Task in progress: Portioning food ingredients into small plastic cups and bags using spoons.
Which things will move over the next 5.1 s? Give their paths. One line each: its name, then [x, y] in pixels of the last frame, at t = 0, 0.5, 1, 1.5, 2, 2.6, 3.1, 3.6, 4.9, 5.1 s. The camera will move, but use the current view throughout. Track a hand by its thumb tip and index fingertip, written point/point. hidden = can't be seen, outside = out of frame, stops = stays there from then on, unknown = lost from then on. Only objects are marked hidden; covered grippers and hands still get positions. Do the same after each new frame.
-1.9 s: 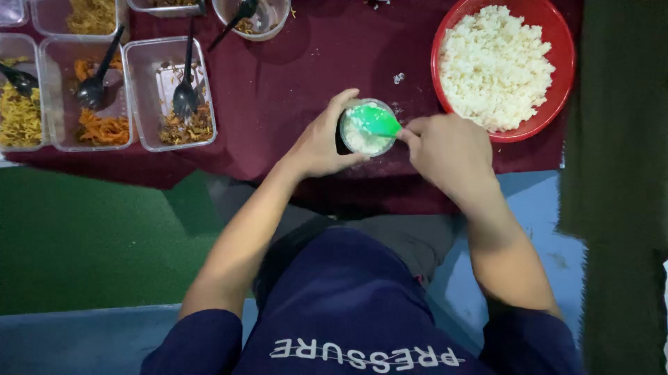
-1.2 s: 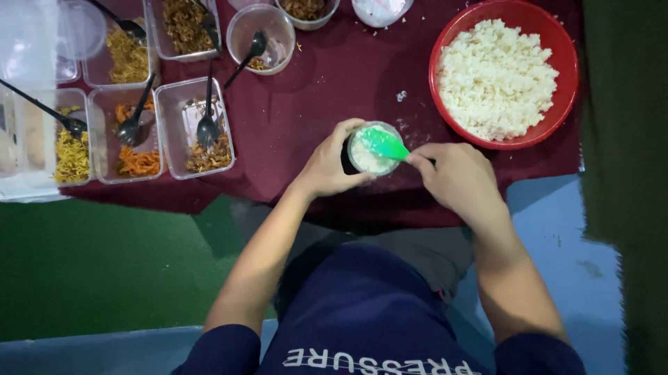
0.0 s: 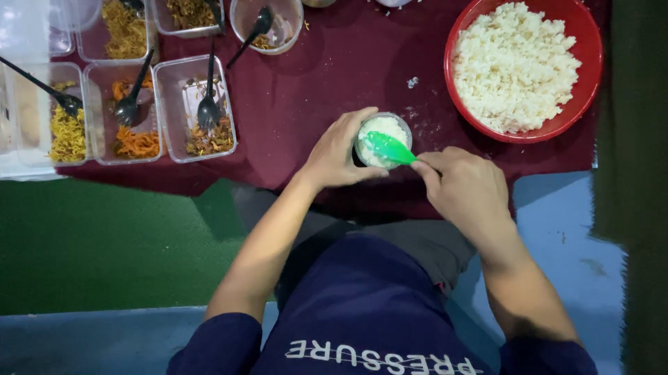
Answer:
green plastic rice spoon: [398, 152] [406, 137] [404, 149] [405, 148] [403, 144] [403, 141] [404, 142] [399, 142] [396, 135] [402, 126]
left hand: [384, 177]/[377, 108] [382, 174]/[371, 112] [380, 176]/[376, 111] [384, 175]/[375, 112] [381, 175]/[370, 107] [373, 172]/[374, 110] [381, 172]/[371, 104] [380, 162]/[368, 102] stops
right hand: [416, 162]/[419, 159] [424, 153]/[426, 149] [428, 158]/[428, 154] [424, 160]/[424, 156] [427, 152]/[427, 153] [426, 152]/[421, 146] [428, 163]/[416, 150] [419, 164]/[411, 153] [417, 153]/[406, 148] [424, 147]/[411, 142]

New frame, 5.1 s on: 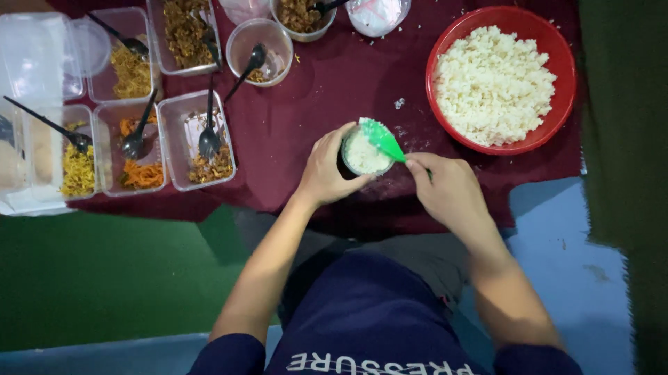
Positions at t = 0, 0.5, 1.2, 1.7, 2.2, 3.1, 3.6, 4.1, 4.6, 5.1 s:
green plastic rice spoon: [389, 146] [387, 158] [381, 156] [380, 158] [383, 159] [393, 140] [388, 147] [394, 144] [369, 155] [391, 153]
right hand: [411, 165]/[399, 160] [409, 170]/[398, 163] [397, 170]/[397, 160] [396, 171]/[404, 175] [399, 169]/[404, 167] [407, 161]/[413, 148] [408, 161]/[405, 147] [414, 163]/[413, 147] [386, 169]/[384, 166] [413, 167]/[410, 164]

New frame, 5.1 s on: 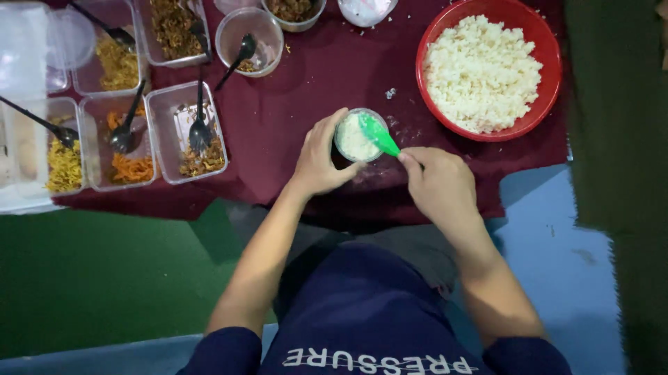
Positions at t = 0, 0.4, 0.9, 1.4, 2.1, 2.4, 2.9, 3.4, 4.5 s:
green plastic rice spoon: [384, 141] [411, 131] [552, 95] [510, 87] [507, 95] [508, 86] [502, 88] [496, 101] [470, 96]
right hand: [406, 154]/[403, 152] [432, 151]/[431, 146] [556, 125]/[563, 115] [517, 117]/[522, 111] [520, 122]/[529, 97] [527, 114]/[530, 88] [517, 119]/[523, 93] [511, 128]/[515, 107] [477, 121]/[486, 100]

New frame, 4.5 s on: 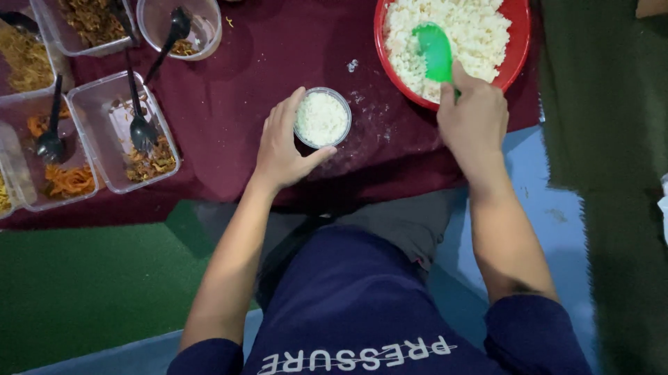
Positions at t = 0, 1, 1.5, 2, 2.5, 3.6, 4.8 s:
green plastic rice spoon: [438, 59] [361, 99] [344, 106] [347, 109] [373, 97] [408, 153] [346, 138]
small plastic cup of rice: [322, 119] [322, 119] [322, 122] [322, 123] [326, 130] [331, 133] [329, 137]
left hand: [334, 150]/[302, 91] [333, 155]/[297, 90] [333, 159]/[300, 95] [338, 163]/[305, 98] [337, 158]/[310, 105] [323, 75]/[335, 79] [344, 167]/[296, 122]
right hand: [448, 88]/[455, 63] [388, 124]/[382, 99] [369, 133]/[360, 115] [372, 135]/[364, 117] [399, 131]/[393, 110] [427, 169]/[412, 156] [372, 142]/[380, 146]

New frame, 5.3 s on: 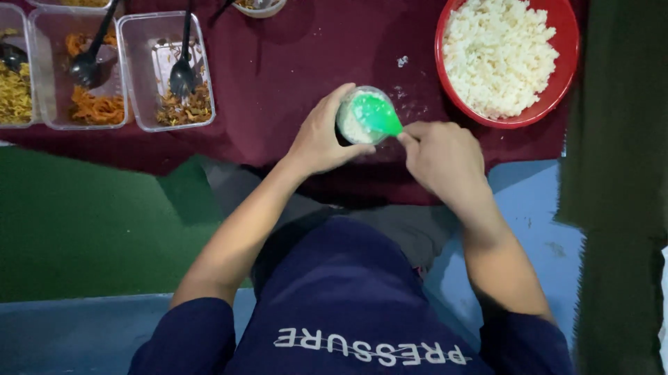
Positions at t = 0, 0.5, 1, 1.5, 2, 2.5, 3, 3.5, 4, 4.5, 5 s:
green plastic rice spoon: [383, 119] [389, 126] [377, 121] [388, 133] [382, 127] [382, 120] [379, 126] [372, 119] [379, 115] [368, 120] [372, 116]
left hand: [372, 152]/[351, 83] [365, 154]/[357, 89] [364, 157]/[358, 93] [365, 163]/[361, 99] [368, 160]/[361, 85] [364, 150]/[351, 82] [355, 151]/[355, 84] [357, 145]/[344, 83] [356, 139]/[345, 71] [358, 142]/[343, 78] [362, 137]/[344, 72]
right hand: [406, 136]/[401, 138] [417, 136]/[407, 137] [402, 136]/[400, 143] [417, 142]/[410, 142] [406, 141]/[395, 138] [402, 143]/[394, 135] [409, 139]/[396, 136] [390, 141]/[380, 134] [399, 143]/[387, 130] [389, 148]/[379, 138] [392, 140]/[381, 131]

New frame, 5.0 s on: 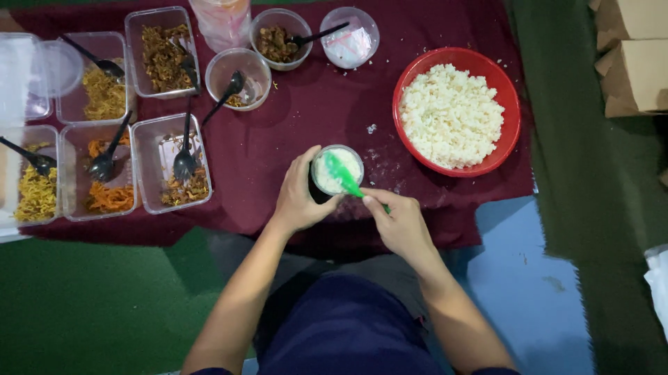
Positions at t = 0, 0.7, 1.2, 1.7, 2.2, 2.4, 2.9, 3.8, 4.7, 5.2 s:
green plastic rice spoon: [348, 180] [351, 171] [346, 182] [444, 130] [455, 139] [472, 138] stops
small plastic cup of rice: [336, 171] [337, 170] [337, 171] [340, 171] [349, 164] [370, 161] stops
red bowl of rice: [456, 111] [456, 111] [456, 111] [456, 111] [456, 111] [470, 108] stops
black plastic spoon: [227, 94] [227, 94] [227, 94] [227, 94] [227, 94] [227, 94] [227, 94] [277, 140] [272, 84] [260, 97]
clear rectangular container of shredded carrot: [98, 171] [98, 171] [98, 171] [98, 171] [98, 171] [98, 171] [98, 171] [98, 171] [97, 164] [88, 186]
left hand: [342, 197]/[319, 146] [342, 198]/[320, 147] [344, 200]/[320, 148] [348, 202]/[319, 146] [362, 189]/[342, 132] [386, 188]/[363, 130] [300, 154]/[296, 156] [260, 200]/[264, 194] [103, 200]/[108, 210] [100, 217]/[101, 225]
right hand: [368, 198]/[358, 191] [373, 188]/[362, 184] [368, 197]/[361, 194] [451, 159]/[458, 148] [436, 161]/[436, 157] [457, 169]/[461, 162] [368, 187]/[375, 171] [266, 186]/[258, 152] [275, 92]/[276, 80] [317, 181]/[330, 152]

